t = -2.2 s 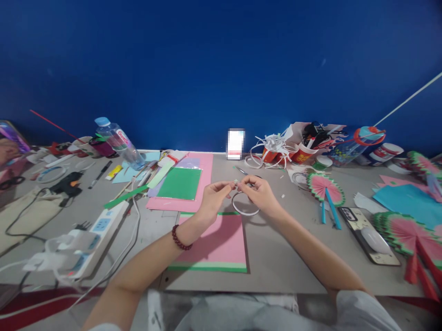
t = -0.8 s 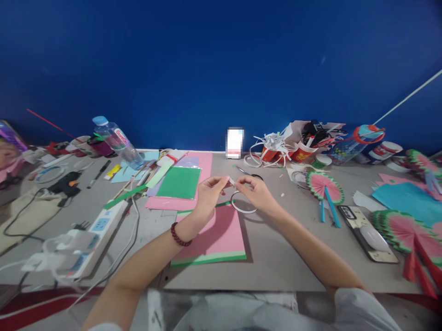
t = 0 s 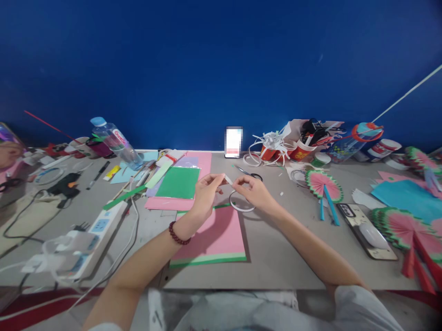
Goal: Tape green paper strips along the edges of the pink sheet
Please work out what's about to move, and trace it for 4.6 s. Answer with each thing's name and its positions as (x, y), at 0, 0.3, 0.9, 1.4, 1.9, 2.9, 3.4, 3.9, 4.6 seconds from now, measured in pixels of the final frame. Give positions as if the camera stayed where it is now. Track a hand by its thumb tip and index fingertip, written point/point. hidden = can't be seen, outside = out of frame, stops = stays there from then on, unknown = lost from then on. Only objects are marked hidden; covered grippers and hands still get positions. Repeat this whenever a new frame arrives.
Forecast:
pink sheet with green edges: (213, 236) (213, 236) (212, 233) (211, 231) (210, 231) (201, 223) (201, 223) (201, 222) (196, 223)
thin white tape roll: (242, 200) (243, 197) (243, 196) (244, 195) (244, 195) (242, 185) (239, 182) (237, 180) (236, 175)
left hand: (225, 175)/(224, 181) (226, 174)/(223, 180) (226, 174)/(221, 181) (231, 179)/(229, 183) (229, 178)/(227, 183) (234, 183)/(232, 181) (234, 183)/(232, 185) stops

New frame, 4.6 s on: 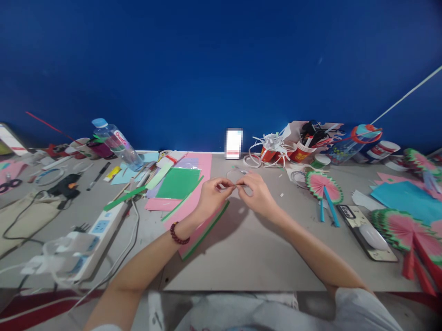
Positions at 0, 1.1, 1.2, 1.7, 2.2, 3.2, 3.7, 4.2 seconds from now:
pink sheet with green edges: (198, 224) (186, 210) (185, 213) (185, 213) (185, 213) (185, 213) (194, 218) (228, 221)
thin white tape roll: (237, 177) (244, 187) (245, 187) (258, 172) (260, 173) stops
short light green paper strip: (231, 186) (233, 183) (233, 180) (249, 168) (241, 180) (219, 209) (247, 244) (247, 244)
bunch of long green paper strips: (129, 195) (129, 195) (129, 195) (129, 195) (129, 195) (129, 195) (134, 182) (142, 171)
left hand: (234, 187)/(234, 188) (236, 185)/(236, 187) (237, 185)/(235, 186) (232, 180)/(227, 177) (235, 186)/(233, 178) (174, 183)/(178, 176) (141, 191)/(147, 187) (150, 175)/(152, 169)
right hand: (240, 187)/(236, 190) (239, 183)/(238, 186) (240, 183)/(238, 185) (255, 172)/(255, 175) (249, 176)/(249, 179) (226, 201)/(224, 205) (227, 218)/(219, 217) (259, 235)/(251, 238)

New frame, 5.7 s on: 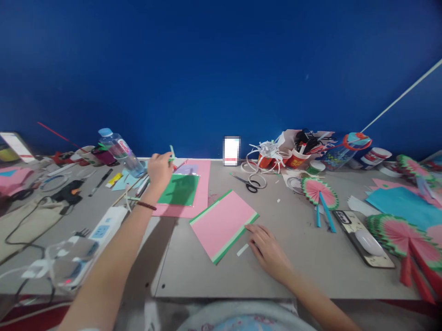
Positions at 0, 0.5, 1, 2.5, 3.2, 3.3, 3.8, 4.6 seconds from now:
pink sheet with green edges: (224, 225) (224, 225) (224, 225) (224, 225) (224, 225) (224, 225) (226, 214) (234, 234)
short light green paper strip: (242, 249) (242, 249) (242, 249) (242, 249) (242, 249) (242, 245) (246, 214) (237, 201)
bunch of long green paper strips: (171, 154) (199, 161) stops
white pad with red band: (175, 165) (175, 165) (175, 165) (169, 161) (164, 166) stops
left hand: (171, 162)/(172, 155) (208, 166)/(208, 166) (204, 162)/(205, 164) (193, 173)/(187, 169) (177, 176)/(177, 175) (196, 191)/(198, 190) (236, 242)/(239, 222) (237, 230)/(238, 218)
right hand: (253, 242)/(250, 246) (253, 242)/(250, 246) (253, 242)/(250, 246) (254, 242)/(250, 245) (253, 241)/(250, 244) (252, 240)/(250, 243) (255, 212)/(254, 216) (248, 198)/(245, 206)

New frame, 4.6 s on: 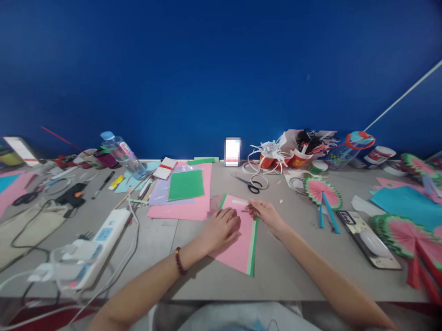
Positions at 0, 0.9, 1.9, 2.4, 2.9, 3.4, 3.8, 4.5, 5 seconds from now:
pink sheet with green edges: (236, 236) (247, 247) (247, 247) (247, 247) (247, 247) (247, 247) (241, 244) stops
short light green paper strip: (240, 202) (235, 212) (236, 212) (241, 226) (234, 228) stops
left hand: (239, 232)/(240, 220) (233, 211)/(231, 217) (231, 211)/(232, 219) (235, 217)/(234, 224) stops
right hand: (250, 200)/(247, 208) (248, 217)/(240, 212) (247, 218)/(239, 210) (238, 219)/(239, 223) (236, 223)/(237, 223) (238, 217)/(237, 221) stops

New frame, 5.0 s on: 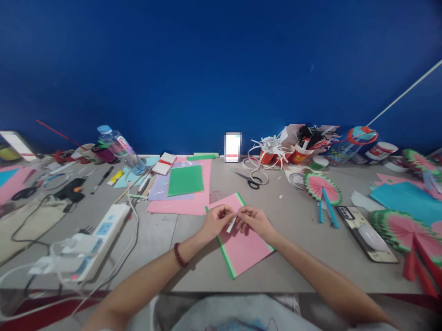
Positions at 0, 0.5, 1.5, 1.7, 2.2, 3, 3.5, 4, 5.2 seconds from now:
pink sheet with green edges: (240, 238) (240, 238) (215, 208) (215, 208) (215, 208) (205, 210) stops
short light green paper strip: (231, 223) (231, 224) (237, 220) (237, 221) (236, 221) (237, 221) (236, 221) (236, 208) (230, 229)
white tape backing piece: hidden hidden hidden hidden hidden hidden hidden (225, 202) (249, 168)
left hand: (237, 214)/(233, 216) (237, 214)/(233, 216) (236, 215)/(237, 215) (236, 215)/(239, 215) (235, 217)/(240, 215) (235, 217)/(239, 219) (233, 216)/(235, 220) (223, 201)/(224, 207) unknown
right hand: (237, 213)/(237, 217) (237, 214)/(237, 217) (239, 214)/(238, 216) (240, 215)/(237, 217) (241, 216)/(238, 218) (239, 216)/(237, 220) (239, 216)/(238, 220) (244, 206)/(244, 211) (235, 220)/(234, 226)

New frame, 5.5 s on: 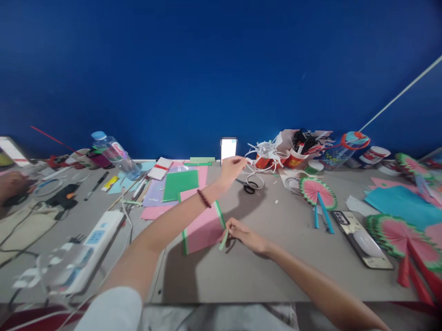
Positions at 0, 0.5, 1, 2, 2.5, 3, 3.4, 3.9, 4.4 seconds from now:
pink sheet with green edges: (203, 224) (203, 224) (203, 224) (203, 224) (203, 224) (203, 224) (197, 212) (226, 226) (232, 249)
short light green paper strip: (224, 238) (224, 236) (224, 238) (229, 224) (228, 229) (228, 235) (237, 218) (239, 210) (243, 215)
white tape backing piece: (250, 165) (270, 152) hidden hidden hidden hidden hidden hidden hidden
left hand: (244, 162)/(245, 168) (262, 155)/(264, 158) (262, 154)/(260, 149) (227, 227)/(225, 229) (229, 233)/(226, 233) (229, 234)/(226, 237) (225, 224)/(223, 221) (241, 271)/(241, 258) (236, 256)/(234, 239)
right hand: (229, 227)/(230, 233) (228, 230)/(229, 233) (229, 226)/(230, 231) (233, 217)/(234, 220) (231, 227)/(227, 223) (231, 231)/(232, 233) (236, 217)/(239, 220) (238, 212)/(240, 210) (241, 213)/(246, 218)

